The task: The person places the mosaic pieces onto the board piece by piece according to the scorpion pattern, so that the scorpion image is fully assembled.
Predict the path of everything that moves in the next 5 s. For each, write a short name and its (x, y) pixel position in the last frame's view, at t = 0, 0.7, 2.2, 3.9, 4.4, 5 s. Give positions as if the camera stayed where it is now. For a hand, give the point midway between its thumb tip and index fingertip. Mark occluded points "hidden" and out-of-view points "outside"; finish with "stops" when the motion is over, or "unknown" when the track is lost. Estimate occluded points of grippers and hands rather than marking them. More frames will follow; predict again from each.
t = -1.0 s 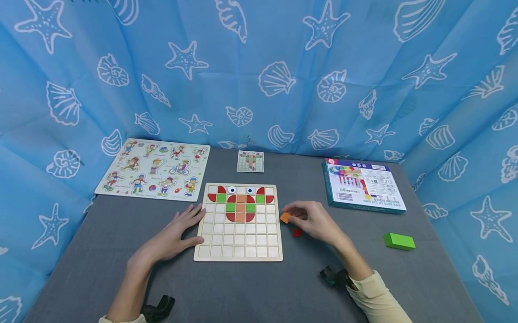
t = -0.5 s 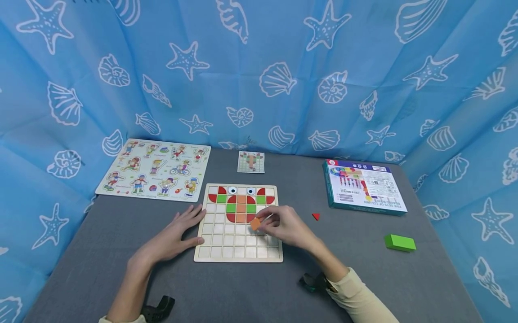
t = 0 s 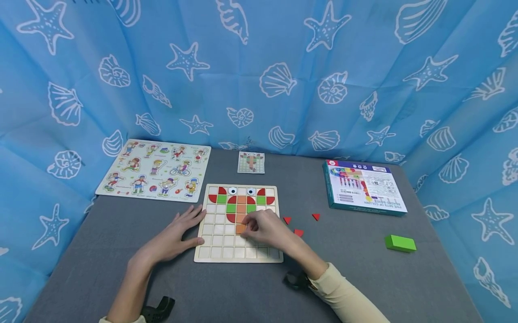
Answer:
red quarter-circle mosaic tile: (299, 232) hidden (281, 229) (240, 239) stops
red triangle mosaic tile: (287, 220) hidden hidden hidden (287, 218) (274, 222)
right hand: (247, 231) (264, 233) (282, 232) (265, 230) (292, 220) (279, 224)

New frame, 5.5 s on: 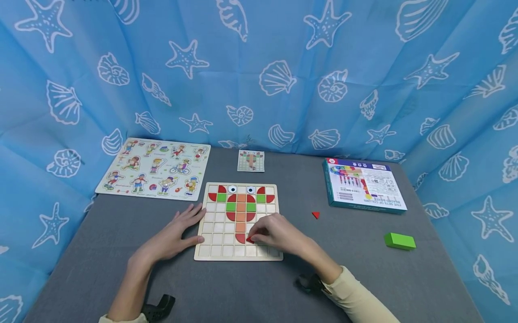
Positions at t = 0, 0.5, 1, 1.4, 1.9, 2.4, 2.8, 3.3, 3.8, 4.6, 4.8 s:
red triangle mosaic tile: (316, 214) (316, 214) (316, 214) (316, 215) (316, 216) (299, 229) (269, 245) (250, 251) stops
right hand: (255, 239) (254, 238) (262, 237) (303, 217) (319, 220) (304, 229) (274, 244) (255, 252) (256, 253) (257, 251) (257, 247)

